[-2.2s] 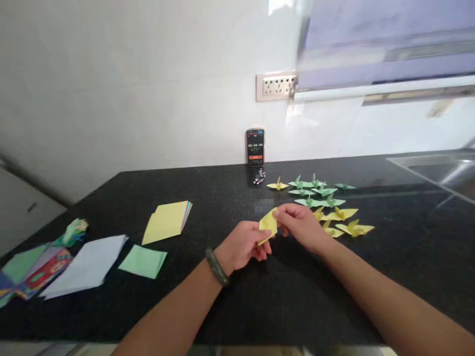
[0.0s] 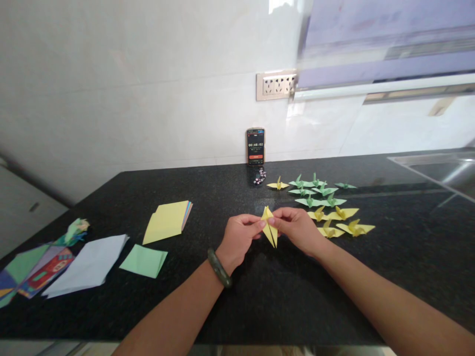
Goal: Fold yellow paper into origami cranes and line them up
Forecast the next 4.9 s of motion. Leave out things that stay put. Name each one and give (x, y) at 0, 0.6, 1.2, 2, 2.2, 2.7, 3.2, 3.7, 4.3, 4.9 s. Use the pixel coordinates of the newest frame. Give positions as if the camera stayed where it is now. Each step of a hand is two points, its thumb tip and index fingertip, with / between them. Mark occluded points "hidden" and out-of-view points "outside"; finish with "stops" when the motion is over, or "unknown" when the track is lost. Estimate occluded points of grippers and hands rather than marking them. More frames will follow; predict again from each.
partly folded yellow origami paper: (269, 225) (271, 229) (270, 234) (271, 235) (271, 235) (270, 236) (270, 236) (271, 222) (268, 219) (271, 227)
left hand: (269, 221)/(267, 222) (271, 222)/(269, 220) (268, 221)/(267, 226) (267, 218)/(268, 223) (267, 217)/(265, 226) (262, 213)/(262, 229) (266, 216)/(263, 227) (270, 219)/(270, 226) (268, 220)/(269, 219) (272, 223)/(270, 228)
right hand: (267, 221)/(268, 225) (267, 225)/(269, 230) (269, 229)/(273, 235) (270, 232)/(272, 236) (270, 232)/(272, 236) (270, 233)/(271, 237) (269, 234)/(271, 238) (270, 219)/(272, 225) (271, 217)/(275, 220) (269, 219)/(270, 219)

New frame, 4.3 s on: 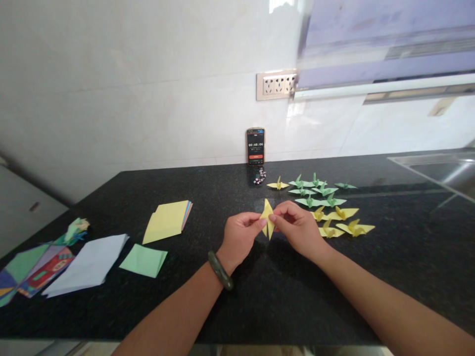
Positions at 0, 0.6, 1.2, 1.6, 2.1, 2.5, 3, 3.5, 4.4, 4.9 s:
left hand: (268, 220)/(268, 219) (272, 223)/(270, 228) (274, 225)/(275, 232) (271, 223)/(272, 232) (273, 224)/(273, 228) (267, 219)/(270, 215) (267, 217)/(270, 214) (268, 220)/(270, 221) stops
right hand: (271, 216)/(274, 220) (269, 219)/(270, 219) (269, 219)/(270, 215) (272, 218)/(274, 218) (278, 208)/(281, 211) (270, 218)/(278, 213) (273, 217)/(273, 219) (274, 218)/(276, 220) (270, 220)/(275, 222) (271, 218)/(276, 225)

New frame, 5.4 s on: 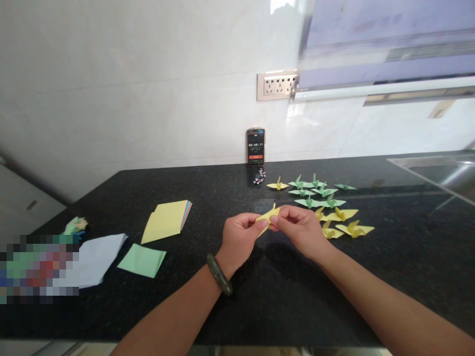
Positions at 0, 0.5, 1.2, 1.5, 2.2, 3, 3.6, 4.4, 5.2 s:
partly folded yellow origami paper: (268, 218) (268, 218) (270, 221) (269, 225) (268, 229) (264, 219) (264, 219) (269, 224) (273, 213)
left hand: (269, 221)/(268, 222) (265, 221)/(265, 225) (270, 223)/(267, 228) (273, 224)/(269, 227) (273, 226)/(270, 230) (266, 220)/(264, 223) (263, 220)/(262, 223) (269, 219)/(268, 236) (248, 203)/(262, 218)
right hand: (271, 219)/(276, 227) (269, 220)/(271, 209) (268, 220)/(273, 223) (269, 220)/(278, 225) (273, 218)/(279, 229) (265, 226)/(275, 234) (265, 226)/(274, 240) (273, 214)/(278, 224) (284, 203)/(288, 214)

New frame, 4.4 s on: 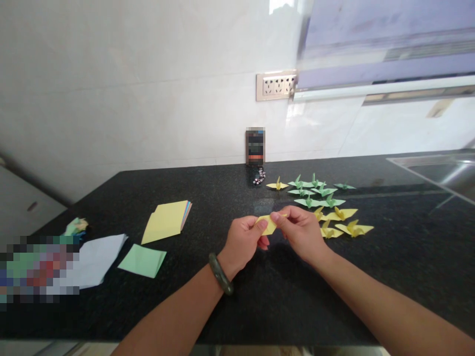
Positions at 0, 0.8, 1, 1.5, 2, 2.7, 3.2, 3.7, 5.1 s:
partly folded yellow origami paper: (269, 223) (272, 213) (273, 214) (267, 219) (266, 222) (261, 216) stops
left hand: (269, 219)/(268, 236) (247, 204)/(262, 217) (264, 213)/(265, 222) (268, 217)/(268, 214) (266, 217)/(267, 223) (262, 213)/(263, 216) (263, 214)/(265, 216) (263, 215)/(267, 219) (261, 214)/(263, 216)
right hand: (273, 214)/(278, 224) (284, 203)/(287, 214) (282, 204)/(286, 215) (276, 209)/(279, 221) (276, 209)/(272, 226) (271, 215)/(273, 206) (269, 226)/(264, 225) stops

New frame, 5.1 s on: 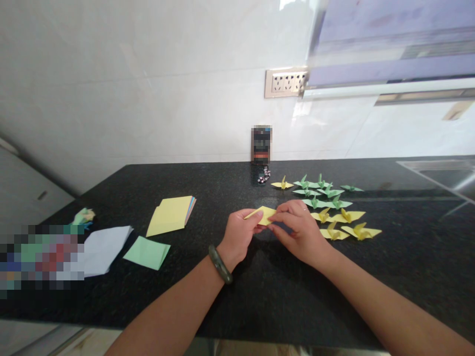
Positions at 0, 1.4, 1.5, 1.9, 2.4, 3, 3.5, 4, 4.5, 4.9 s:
left hand: (266, 212)/(268, 215) (273, 217)/(275, 222) (272, 218)/(275, 221) (271, 220)/(273, 224) (270, 221)/(272, 230) (271, 222)/(269, 233) stops
right hand: (274, 225)/(270, 224) (277, 216)/(276, 217) (277, 217)/(275, 219) (274, 220)/(278, 222) (276, 222)/(281, 227) (277, 222)/(283, 232) (276, 222)/(274, 228) (278, 220)/(279, 229) (279, 220)/(280, 228) (276, 221)/(276, 227)

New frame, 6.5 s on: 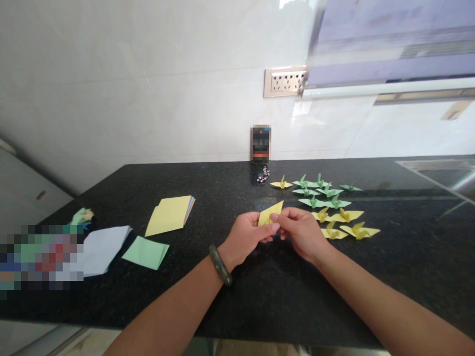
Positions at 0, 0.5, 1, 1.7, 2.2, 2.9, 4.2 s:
left hand: (280, 226)/(275, 228) (279, 224)/(277, 230) (277, 223)/(276, 228) (272, 221)/(267, 232) (263, 207)/(265, 220) (266, 210)/(266, 220) (270, 216)/(272, 225)
right hand: (271, 215)/(279, 225) (273, 215)/(283, 227) (278, 210)/(287, 222) (285, 200)/(280, 209) (266, 229)/(275, 235) (271, 218)/(271, 222) (276, 220)/(272, 225)

